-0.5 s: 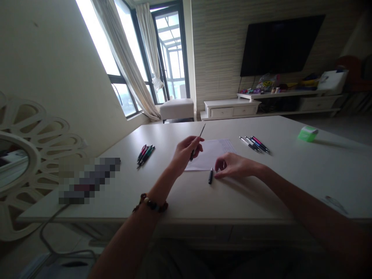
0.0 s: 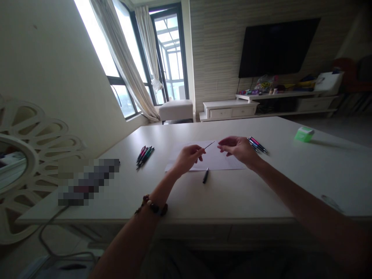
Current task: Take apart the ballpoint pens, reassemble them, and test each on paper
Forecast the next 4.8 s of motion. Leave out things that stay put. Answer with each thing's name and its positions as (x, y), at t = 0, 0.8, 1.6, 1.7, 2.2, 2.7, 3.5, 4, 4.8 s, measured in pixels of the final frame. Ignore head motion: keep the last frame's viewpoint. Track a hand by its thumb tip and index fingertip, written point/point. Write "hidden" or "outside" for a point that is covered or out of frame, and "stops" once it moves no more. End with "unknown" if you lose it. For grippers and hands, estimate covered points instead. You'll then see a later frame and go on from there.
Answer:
white ballpoint pen: (200, 150) (202, 153) (195, 151) (195, 152) (196, 153) (205, 154) stops
black pen grip section: (206, 176) (206, 176) (216, 146) (219, 142) (218, 144) (212, 152) (212, 151) (212, 151) (213, 154)
left hand: (206, 150)/(206, 155) (209, 153)/(209, 157) (203, 151)/(203, 154) (203, 151)/(203, 155) (204, 152)/(204, 156) (209, 158)/(208, 157) stops
right hand: (218, 148)/(218, 146) (217, 148)/(215, 147) (221, 147)/(220, 147) (224, 142)/(224, 142) (222, 141)/(223, 141) (215, 149)/(217, 155) (216, 147)/(220, 157) (216, 148)/(221, 159) (216, 149)/(222, 160)

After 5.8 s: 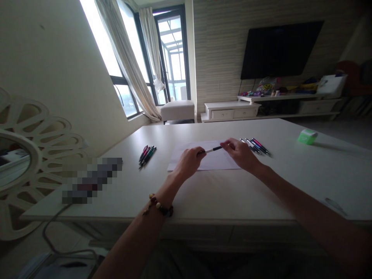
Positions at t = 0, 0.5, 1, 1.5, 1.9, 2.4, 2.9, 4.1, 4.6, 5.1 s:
white ballpoint pen: (211, 150) (222, 146) (244, 131) (252, 133) (246, 139) (245, 144) (243, 144) (242, 134) (238, 137) (244, 143)
white sheet of paper: (208, 157) (208, 157) (208, 155) (211, 161) (214, 166) (215, 170) (215, 170) (210, 160) (206, 156) (206, 154)
left hand: (207, 154)/(207, 154) (212, 151)/(213, 148) (207, 167)/(209, 163) (210, 165)/(211, 162) (211, 168)/(210, 161) (210, 171)/(210, 163) (210, 171)/(210, 165) (211, 174)/(208, 161) (206, 164)/(205, 157) (205, 166)/(206, 162)
right hand: (222, 145)/(223, 148) (221, 148)/(219, 147) (250, 121)/(243, 137) (262, 119)/(257, 140) (239, 130)/(237, 142) (233, 147)/(231, 151) (232, 149)/(230, 154) (234, 135)/(240, 121) (236, 140)/(242, 125) (245, 148)/(246, 138)

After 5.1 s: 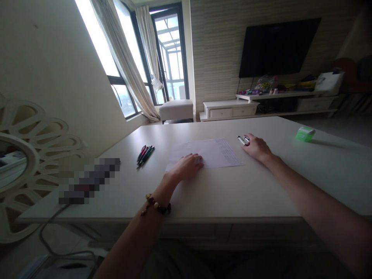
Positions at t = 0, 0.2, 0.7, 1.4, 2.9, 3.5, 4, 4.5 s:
green ballpoint pen: (146, 155) (146, 155) (154, 148) (166, 137) (203, 157) stops
left hand: (203, 165)/(204, 161) (203, 163)/(205, 159) (158, 149)/(156, 147) (169, 140)/(168, 139) (201, 156)/(202, 162) stops
right hand: (244, 146)/(244, 136) (243, 145)/(244, 137) (244, 143)/(244, 139) (233, 140)/(232, 141) (209, 158)/(210, 163) stops

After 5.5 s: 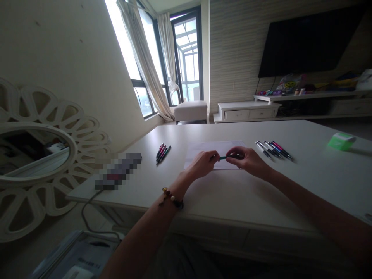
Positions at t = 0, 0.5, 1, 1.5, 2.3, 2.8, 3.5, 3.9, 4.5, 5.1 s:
green ballpoint pen: (222, 158) (223, 157) (220, 158) (214, 159) (214, 170) (211, 166) (214, 168) (213, 166) (223, 173) (223, 173)
black pen grip section: (234, 156) (235, 149) (234, 145) (239, 167) (235, 175) stops
thin pen refill: hidden hidden (227, 152) (218, 139) (226, 156) (224, 149) (240, 146) (241, 172) (238, 173) (238, 173)
left hand: (219, 157)/(220, 162) (227, 162)/(222, 167) (225, 159)/(226, 158) (221, 152)/(220, 151) (228, 159)/(227, 165) (224, 155)/(223, 161) (228, 159)/(226, 163) (223, 154)/(220, 159) (196, 138)/(198, 144) (172, 143)/(171, 146)
right hand: (227, 159)/(227, 158) (231, 155)/(231, 151) (239, 144)/(236, 135) (235, 163)/(232, 156) (231, 154)/(228, 156) (237, 167)/(243, 170) (243, 139)/(242, 143) (234, 162)/(238, 166) (248, 141)/(253, 148) (285, 131)/(290, 140)

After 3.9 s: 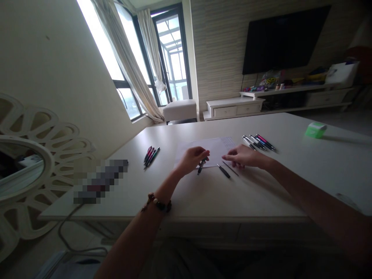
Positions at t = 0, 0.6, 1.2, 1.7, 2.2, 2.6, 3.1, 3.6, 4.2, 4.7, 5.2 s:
green ballpoint pen: (202, 165) (212, 171) (212, 171) (212, 171) (210, 166) (210, 154) (212, 153) (210, 155) (206, 153) (198, 151) (202, 155)
thin pen refill: (230, 168) (227, 170) (227, 170) (228, 170) (230, 162) (232, 136) (226, 141) (223, 147) (217, 148) (211, 140) (216, 146)
left hand: (211, 152)/(209, 157) (183, 138)/(186, 145) (159, 146)/(158, 149) (212, 164)/(203, 166) (209, 169)/(205, 170) (210, 158)/(208, 159) (212, 157)/(211, 158) (213, 157)/(215, 157) (213, 151)/(215, 155) (207, 146)/(210, 151) (210, 151)/(213, 155)
right hand: (222, 159)/(227, 162) (234, 137)/(239, 143) (267, 125)/(272, 133) (228, 169)/(232, 170) (233, 170)/(239, 169) (230, 138)/(230, 139) (222, 147)/(221, 146) (221, 149)/(218, 149) (220, 158)/(215, 152) (224, 175)/(221, 171) (221, 169)/(222, 168)

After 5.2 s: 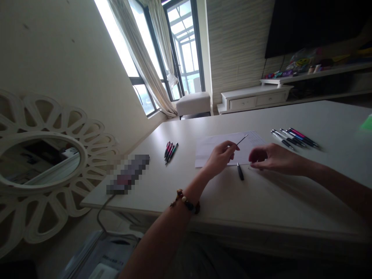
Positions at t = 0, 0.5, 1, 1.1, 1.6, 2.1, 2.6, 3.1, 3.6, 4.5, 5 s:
black pen grip section: (240, 172) (240, 172) (240, 172) (240, 172) (240, 172) (240, 172) (240, 172) (252, 173) (263, 139) (260, 139) (250, 148)
thin pen refill: (242, 140) (243, 143) (239, 142) (239, 143) (241, 146) (242, 148) (233, 136) (232, 138) (233, 141) (237, 142) hidden
left hand: (238, 147)/(241, 151) (238, 149)/(240, 154) (235, 148)/(236, 153) (235, 148)/(236, 153) (237, 151)/(239, 155) (239, 152)/(240, 155) (234, 143)/(236, 147) (230, 145)/(230, 148) (231, 147)/(232, 149) (235, 149)/(235, 151) (238, 151)/(236, 154)
right hand: (250, 167)/(250, 165) (245, 167)/(244, 168) (253, 143)/(252, 145) (256, 140)/(252, 140) (253, 142)/(250, 139) (252, 147)/(246, 139) (244, 160)/(240, 156) (245, 170)/(239, 164) (266, 134)/(271, 130) (262, 134)/(267, 132) (252, 145)/(249, 144)

